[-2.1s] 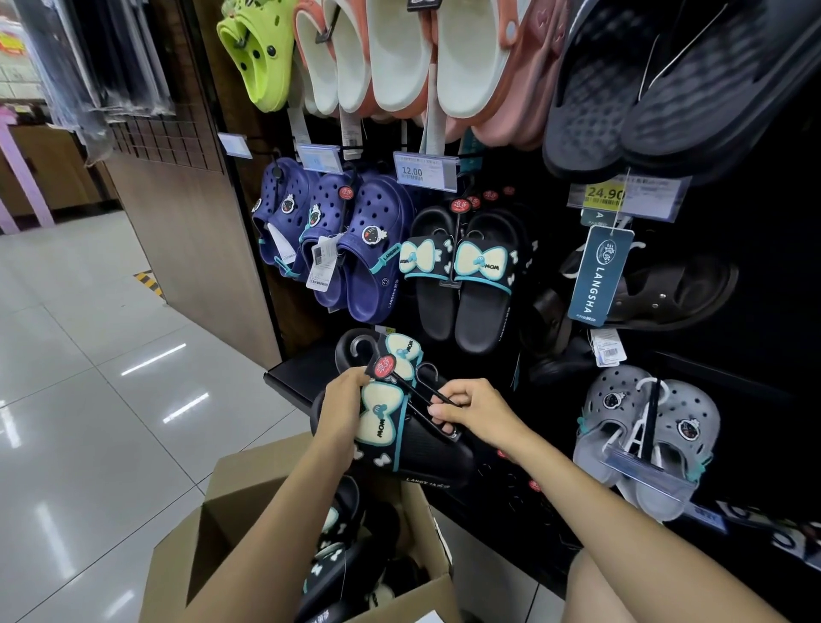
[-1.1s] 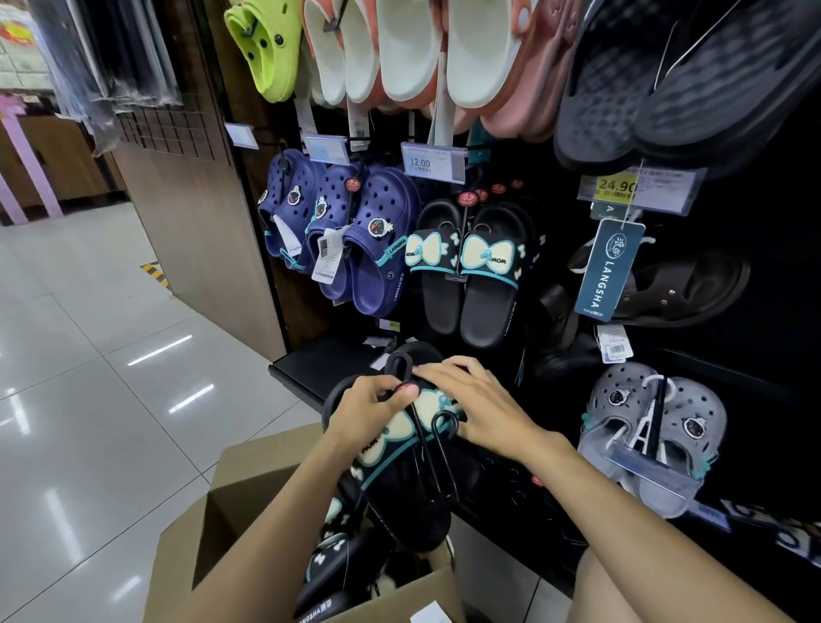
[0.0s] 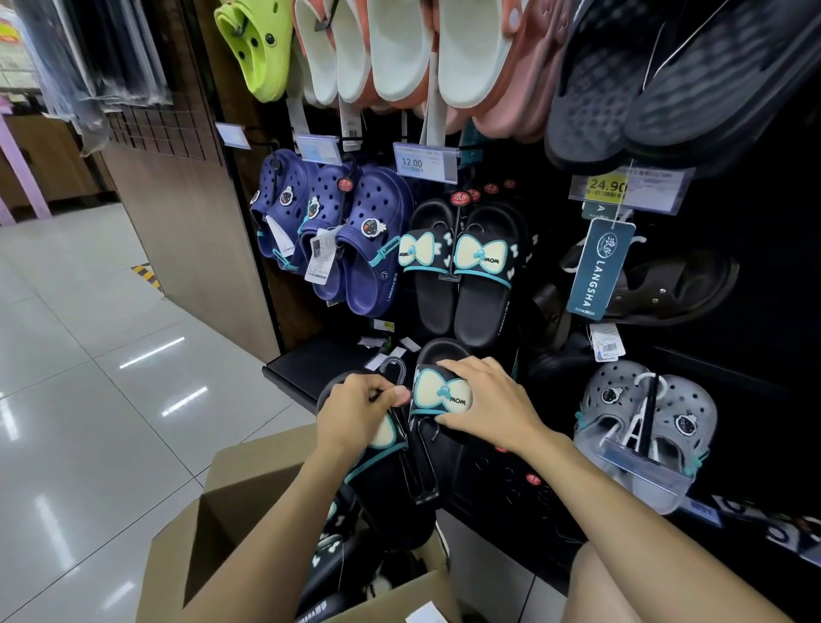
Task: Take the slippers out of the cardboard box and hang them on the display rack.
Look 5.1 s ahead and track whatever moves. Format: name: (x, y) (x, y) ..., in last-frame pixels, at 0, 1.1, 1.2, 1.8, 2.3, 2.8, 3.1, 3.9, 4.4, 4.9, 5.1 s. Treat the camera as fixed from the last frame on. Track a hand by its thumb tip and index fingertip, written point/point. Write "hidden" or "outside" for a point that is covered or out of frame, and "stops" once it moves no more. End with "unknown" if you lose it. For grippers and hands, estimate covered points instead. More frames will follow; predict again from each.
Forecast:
black slippers with bows: (405, 437) (393, 437) (394, 438) (424, 458) (437, 450) (442, 446) (441, 451) (446, 383) (443, 314) (444, 288) (441, 288)
black hanger with red tag: (408, 434) (388, 414) (388, 415) (431, 432) (444, 413) (449, 412) (442, 412) (454, 332) (462, 253) (457, 223) (449, 223)
left hand: (404, 385)/(402, 397) (375, 362)/(377, 373) (378, 364)/(382, 374) (439, 389)/(433, 395) (440, 390)/(433, 374) (444, 406)/(447, 393) (436, 382)/(441, 387) (446, 325)/(445, 315) (446, 274)/(435, 247) (445, 251)/(432, 220) (440, 251)/(427, 221)
right hand: (435, 416)/(438, 358) (437, 452)/(405, 387) (431, 450)/(406, 388) (430, 371)/(433, 373) (452, 353)/(454, 358) (457, 355)/(459, 360) (449, 359)/(450, 363) (462, 308)/(463, 309) (477, 230)/(475, 236) (470, 195)/(472, 198) (460, 195)/(464, 197)

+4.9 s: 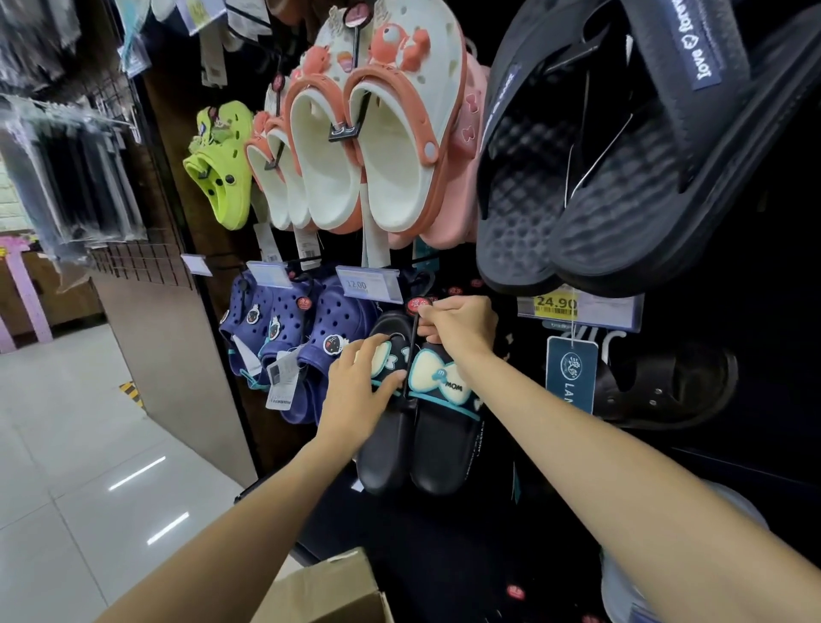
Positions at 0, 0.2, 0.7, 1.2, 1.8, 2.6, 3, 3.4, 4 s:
black hanger with red tag: (414, 338) (407, 337) (405, 354) (399, 360) stops
left hand: (403, 372)/(387, 337) (398, 371)/(383, 338) (403, 395)/(384, 355) (386, 409)/(372, 356) (259, 533)/(268, 516) outside outside outside outside
right hand: (423, 309)/(425, 312) (413, 309)/(418, 310) (404, 325)/(410, 325) (419, 349)/(415, 345) (331, 505)/(330, 512) outside outside outside outside

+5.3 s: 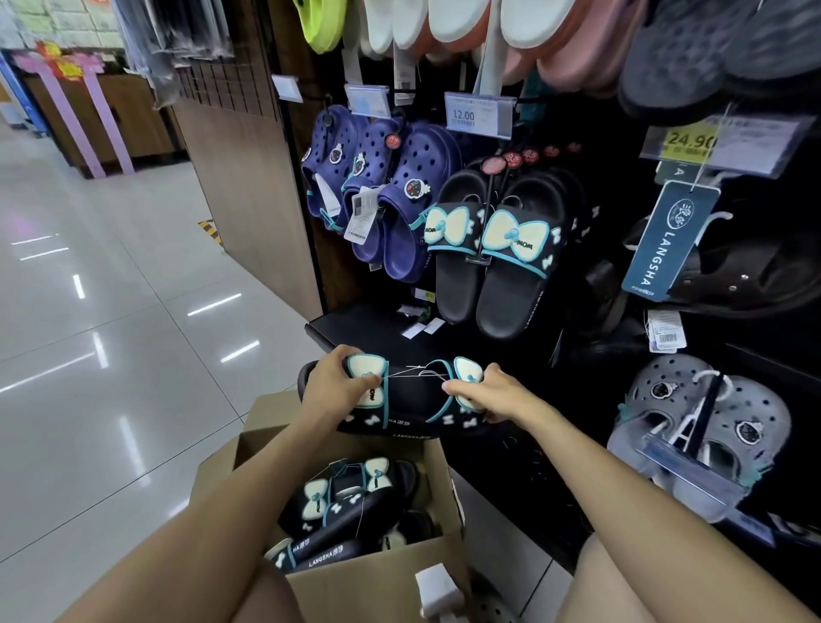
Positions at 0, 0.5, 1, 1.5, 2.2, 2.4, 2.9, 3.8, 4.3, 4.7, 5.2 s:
black slippers with bows: (400, 396) (399, 398) (402, 440) (415, 443) (457, 407) (465, 401) (489, 408) (494, 411) (482, 406) (458, 413) (394, 416)
black hanger with red tag: (587, 482) (587, 482) (587, 482) (587, 482) (587, 482) (587, 482) (587, 482) (592, 494) (590, 480) (545, 447) (497, 395)
left hand: (378, 376)/(363, 356) (371, 380)/(362, 361) (371, 420)/(375, 389) (422, 429)/(417, 392) (486, 392)/(466, 385) (501, 387)/(478, 380) (527, 399)/(503, 380) (529, 401)/(506, 386) (516, 395)/(492, 381) (490, 390)/(464, 386) (422, 376)/(400, 376)
right hand: (442, 385)/(478, 382) (452, 384)/(481, 378) (463, 428)/(469, 391) (456, 440)/(426, 392) (536, 421)/(531, 378) (560, 458)/(553, 433) (571, 506)/(575, 488) (598, 533)/(598, 518) (590, 514)/(605, 497) (556, 488)/(563, 462) (512, 430)/(525, 401)

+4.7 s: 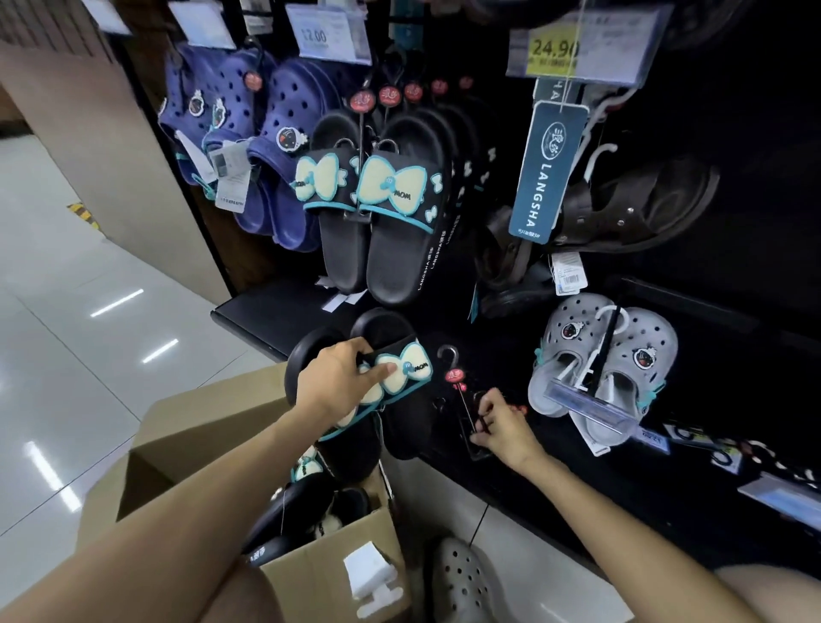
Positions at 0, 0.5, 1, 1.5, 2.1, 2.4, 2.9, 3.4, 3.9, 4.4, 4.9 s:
black slippers with bows: (363, 389) (288, 406) (249, 410) (284, 391) (277, 396) (279, 402) (300, 419) (312, 404) (318, 399) (316, 405) (312, 410)
black hanger with red tag: (464, 405) (400, 365) (299, 373) (318, 357) (294, 364) (294, 367) (302, 391) (305, 379) (318, 390) (308, 377) (310, 381)
left hand: (396, 360)/(370, 359) (314, 356)/(292, 360) (245, 346)/(237, 370) (249, 340)/(258, 352) (286, 339)/(283, 350) (281, 326)/(282, 352) (297, 344)/(303, 362) (301, 342)/(276, 366) (320, 353)/(297, 375) (300, 331)/(269, 360) (309, 333)/(269, 359)
right hand: (478, 443)/(482, 417) (420, 398)/(429, 367) (338, 402)/(345, 361) (344, 385)/(356, 350) (320, 392)/(332, 354) (324, 352)/(320, 325) (334, 395)/(304, 331) (353, 386)/(342, 321) (347, 382)/(348, 314) (365, 412)/(334, 344) (340, 389)/(325, 343)

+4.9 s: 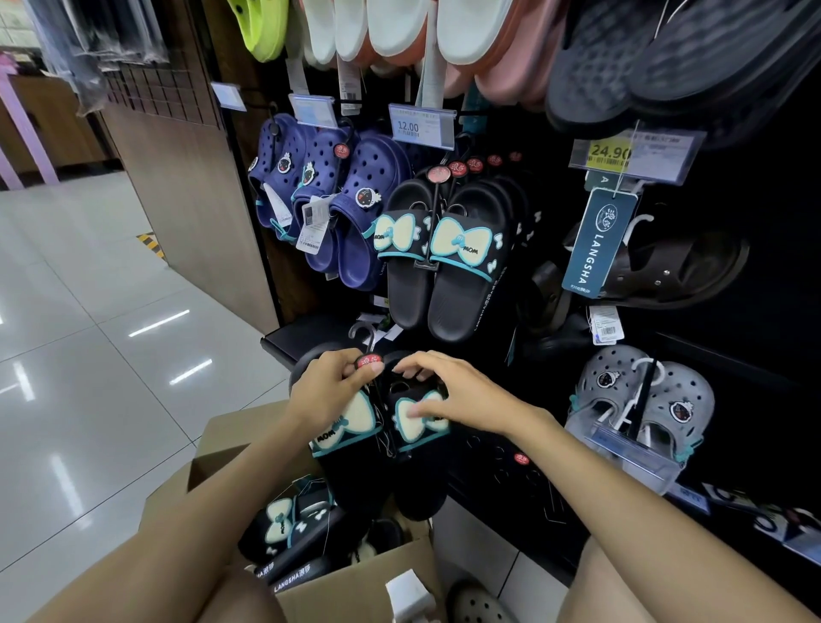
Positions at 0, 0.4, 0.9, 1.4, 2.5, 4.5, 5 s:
black slippers with bows: (381, 430) (402, 442) (416, 425) (424, 411) (743, 433) (810, 362) outside
black hanger with red tag: (381, 403) (406, 408) (416, 395) (425, 371) outside outside outside
left hand: (381, 362)/(348, 381) (417, 381)/(386, 393) (406, 382)/(399, 375) (410, 362)/(412, 362) (743, 336)/(746, 338) outside (816, 342)/(819, 289)
right hand: (406, 413)/(394, 372) (410, 361)/(417, 368) (416, 344)/(424, 352) (433, 314)/(438, 325) outside outside outside

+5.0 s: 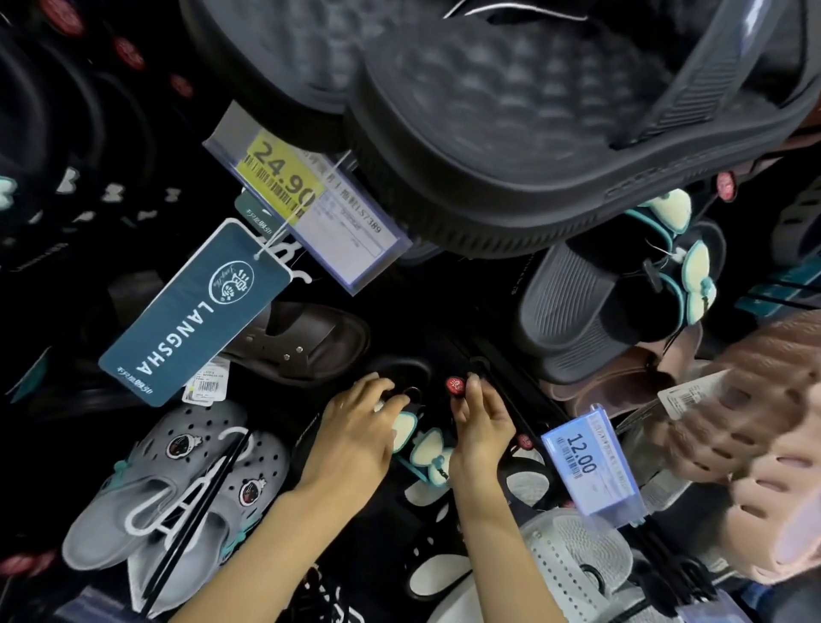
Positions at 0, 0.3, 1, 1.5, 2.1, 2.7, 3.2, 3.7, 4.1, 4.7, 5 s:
black slippers with bows: (391, 450) (394, 426) (381, 420) (397, 420) (397, 420) hidden hidden hidden hidden hidden hidden
left hand: (381, 463)/(401, 414) (384, 429)/(393, 398) (365, 462)/(371, 427) (213, 526)/(233, 498) unknown
right hand: (469, 381)/(465, 379) (461, 368)/(460, 370) (410, 429)/(419, 415) (282, 478)/(278, 474) outside unknown

